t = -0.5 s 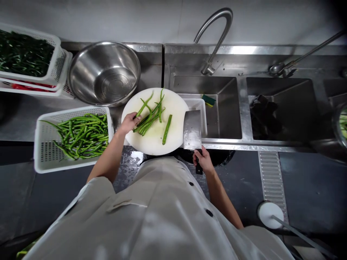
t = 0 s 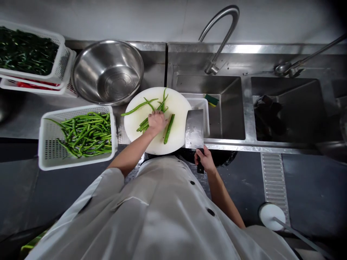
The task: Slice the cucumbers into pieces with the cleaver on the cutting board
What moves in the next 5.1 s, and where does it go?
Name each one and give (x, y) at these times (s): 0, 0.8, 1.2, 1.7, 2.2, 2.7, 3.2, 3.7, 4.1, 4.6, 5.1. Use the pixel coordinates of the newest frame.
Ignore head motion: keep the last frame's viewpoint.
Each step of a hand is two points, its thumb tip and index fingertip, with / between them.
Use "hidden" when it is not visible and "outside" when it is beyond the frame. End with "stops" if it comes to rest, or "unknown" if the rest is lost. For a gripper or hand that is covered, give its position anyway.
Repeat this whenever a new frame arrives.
steel cleaver with black handle: (195, 134) (193, 133) (253, 147) (258, 169) (203, 132) (197, 136) (191, 133) (179, 131) (166, 134) (176, 128) (182, 111)
bunch of long green peppers: (153, 118) (154, 117) (152, 116) (152, 116) (163, 127) (164, 126) (168, 121) (154, 131) (154, 131) (159, 130) (162, 127)
left hand: (164, 119)/(160, 118) (147, 123)/(149, 120) (200, 156)/(200, 156) (190, 132)/(192, 129) (155, 129)/(156, 126) (150, 116)/(150, 115) (168, 136)/(163, 122) (125, 127)/(125, 119) (119, 135)/(120, 127) (164, 137)/(157, 125) (160, 137)/(156, 125)
right hand: (195, 149)/(199, 151) (195, 148)/(199, 150) (238, 163)/(242, 169) (243, 182)/(245, 188) (204, 151)/(208, 156) (199, 155)/(202, 158) (197, 157)/(198, 156) (192, 162)/(193, 157) (181, 159)/(180, 156) (190, 154)/(190, 148) (196, 143)/(197, 135)

